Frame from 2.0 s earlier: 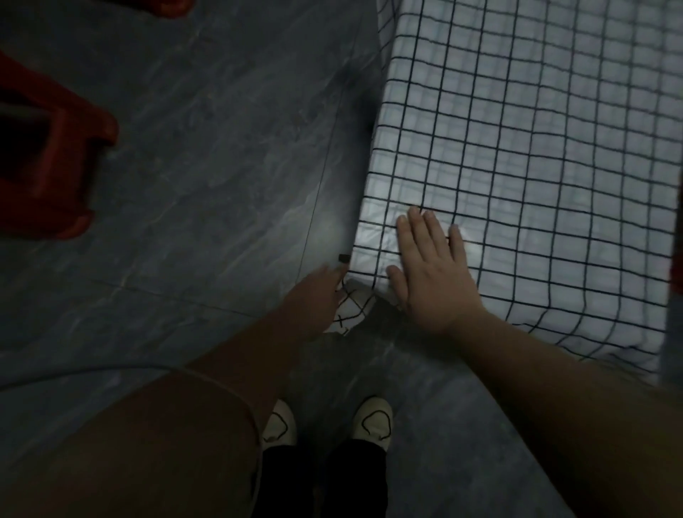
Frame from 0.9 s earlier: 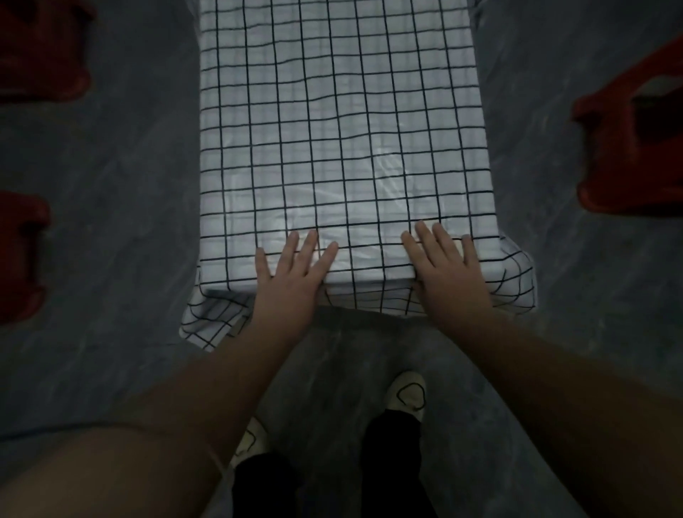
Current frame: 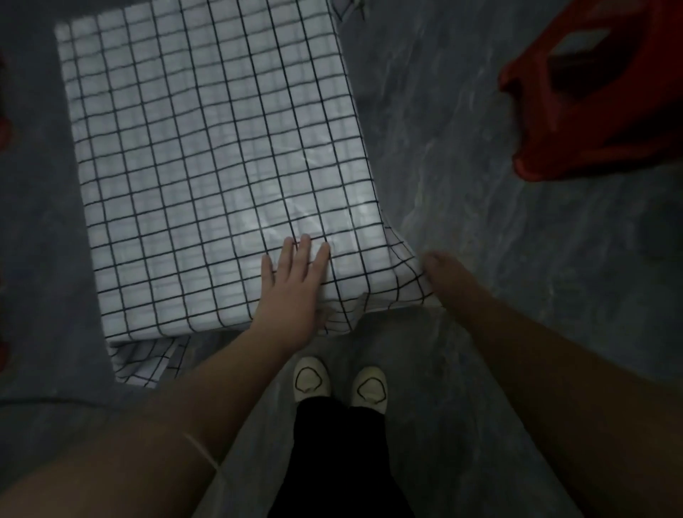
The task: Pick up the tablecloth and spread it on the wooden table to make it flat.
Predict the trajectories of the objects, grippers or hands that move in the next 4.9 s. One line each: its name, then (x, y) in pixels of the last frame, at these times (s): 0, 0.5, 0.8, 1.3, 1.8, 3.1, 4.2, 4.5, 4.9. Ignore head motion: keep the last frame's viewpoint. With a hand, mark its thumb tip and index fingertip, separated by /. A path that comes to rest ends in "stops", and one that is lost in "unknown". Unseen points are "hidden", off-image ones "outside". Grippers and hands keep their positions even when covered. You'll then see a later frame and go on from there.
white checkered tablecloth: (224, 166) (227, 162) (228, 169) (232, 175) (233, 175) (218, 157) (204, 152) (199, 152) (198, 148)
left hand: (332, 302)/(322, 243) (331, 292)/(321, 243) (332, 293)/(322, 243) (334, 300)/(322, 238) (336, 302)/(323, 237) (337, 308)/(329, 248) (321, 269)/(309, 227) (295, 262)/(284, 215) (196, 291)/(190, 254)
right hand: (424, 257)/(413, 263) (392, 261)/(383, 273) (398, 266)/(389, 273) (394, 290)/(386, 290) (438, 292)/(433, 289) (430, 291)/(446, 257) (345, 273)/(347, 230) (336, 265)/(341, 226) (224, 278)/(212, 244)

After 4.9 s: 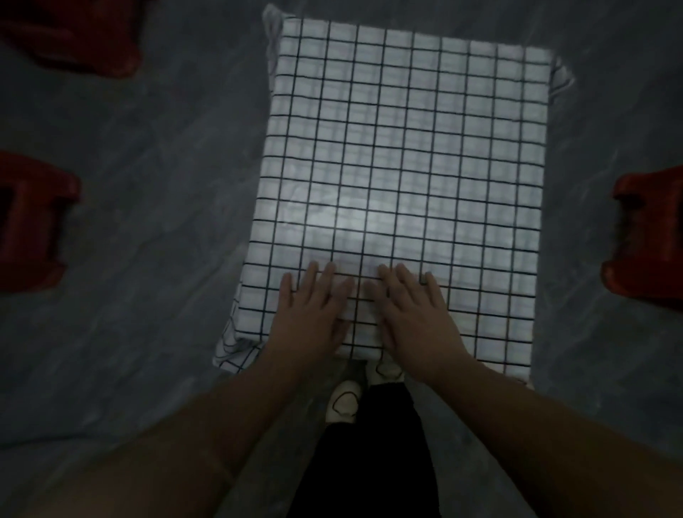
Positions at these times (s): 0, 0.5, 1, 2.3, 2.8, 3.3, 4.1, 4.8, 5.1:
white checkered tablecloth: (400, 192) (402, 185) (414, 165) (403, 165) (402, 166) (407, 184) (388, 214) (333, 246) (322, 250)
left hand: (345, 321)/(344, 281) (294, 320)/(295, 283) (360, 225)/(364, 199) (342, 109)/(349, 77) (332, 157)/(333, 131) (326, 195)/(326, 162) (271, 373)/(282, 323) (238, 358)/(206, 332) (232, 368)/(227, 345)
right hand: (381, 321)/(374, 283) (477, 335)/(479, 296) (387, 227)/(382, 192) (465, 130)/(475, 100) (429, 184)/(433, 151) (451, 233)/(458, 202) (418, 378)/(418, 330) (257, 363)/(233, 322) (260, 353)/(238, 315)

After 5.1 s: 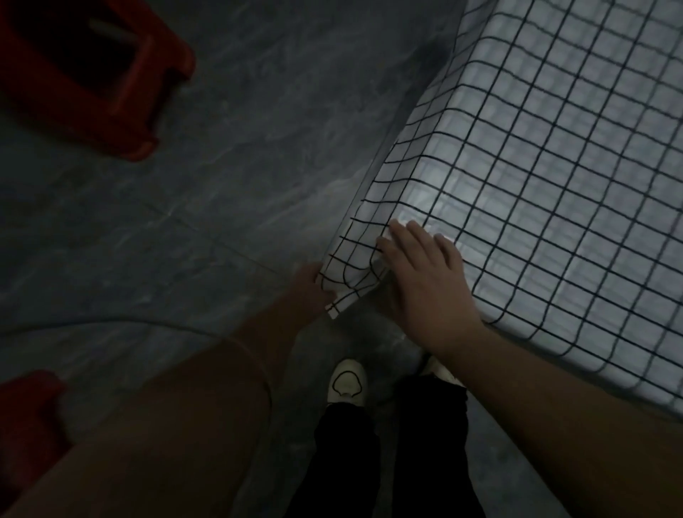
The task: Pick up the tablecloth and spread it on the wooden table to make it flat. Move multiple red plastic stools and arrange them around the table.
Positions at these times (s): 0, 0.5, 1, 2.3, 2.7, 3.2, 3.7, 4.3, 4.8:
white checkered tablecloth: (566, 182) (549, 189) (552, 187) (586, 168) (614, 175) (581, 165) stops
left hand: (332, 295)/(329, 270) (315, 281)/(311, 275) (363, 279)/(360, 234) (325, 292)/(312, 265) (390, 285)/(395, 242) (453, 313)/(488, 278) outside unknown
right hand: (393, 287)/(386, 237) (396, 286)/(387, 236) (398, 293)/(388, 237) (397, 305)/(383, 239) (496, 336)/(508, 272) (576, 385)/(589, 325) outside unknown

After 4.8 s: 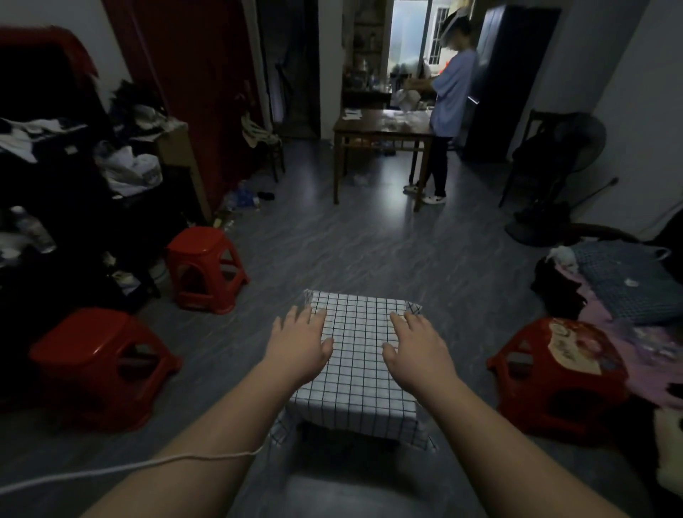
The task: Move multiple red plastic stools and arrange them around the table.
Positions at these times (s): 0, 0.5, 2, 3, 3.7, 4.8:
red plastic stool: (101, 365) (101, 365) (101, 365) (101, 365) (127, 376) (102, 298)
left hand: (331, 335)/(323, 303) (352, 450)/(331, 395) outside outside (62, 343)/(37, 351) (7, 247)/outside
right hand: (386, 339)/(396, 307) (420, 442)/(424, 385) outside (21, 275)/(33, 261) (93, 314)/(102, 304) (54, 232)/(68, 221)

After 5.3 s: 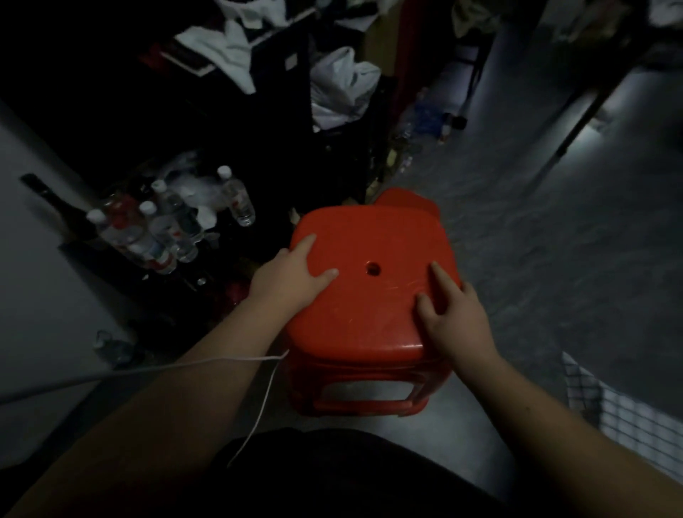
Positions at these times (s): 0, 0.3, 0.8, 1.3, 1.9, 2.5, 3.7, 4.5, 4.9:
red plastic stool: (371, 294) (415, 289) (463, 314) (497, 430) (484, 451) (459, 441) (443, 409) stops
left hand: (337, 268)/(312, 230) (395, 239)/(382, 202) (450, 227)/(466, 196) (531, 369)/(588, 343) (546, 416)/(606, 411) (500, 410)/(537, 408) (580, 309)/(604, 296) (446, 120)/(449, 109) (415, 127)/(414, 121)
right hand: (418, 293)/(436, 258) (462, 281)/(490, 255) (486, 287)/(528, 283) (525, 457)/(582, 500) (502, 447)/outside (471, 433)/(499, 477) (597, 381)/(651, 402) (472, 131)/(497, 122) (444, 138)/(461, 133)

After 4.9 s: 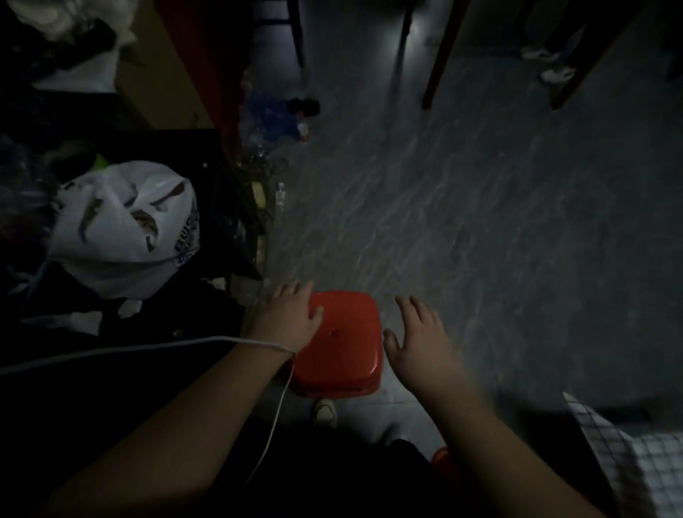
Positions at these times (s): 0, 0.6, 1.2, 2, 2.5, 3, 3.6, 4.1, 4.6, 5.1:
red plastic stool: (337, 342) (336, 334) (379, 294) (566, 199) (590, 82) outside outside outside outside outside
left hand: (320, 305)/(308, 280) (318, 341)/(292, 313) (356, 295)/(324, 260) (541, 162)/(513, 115) (581, 49)/(565, 16) outside outside outside outside outside
right hand: (386, 330)/(402, 296) (354, 339)/(375, 308) (410, 299)/(432, 266) (606, 203)/(650, 170) (630, 88)/(675, 72) outside outside outside outside (672, 343)/(673, 372)

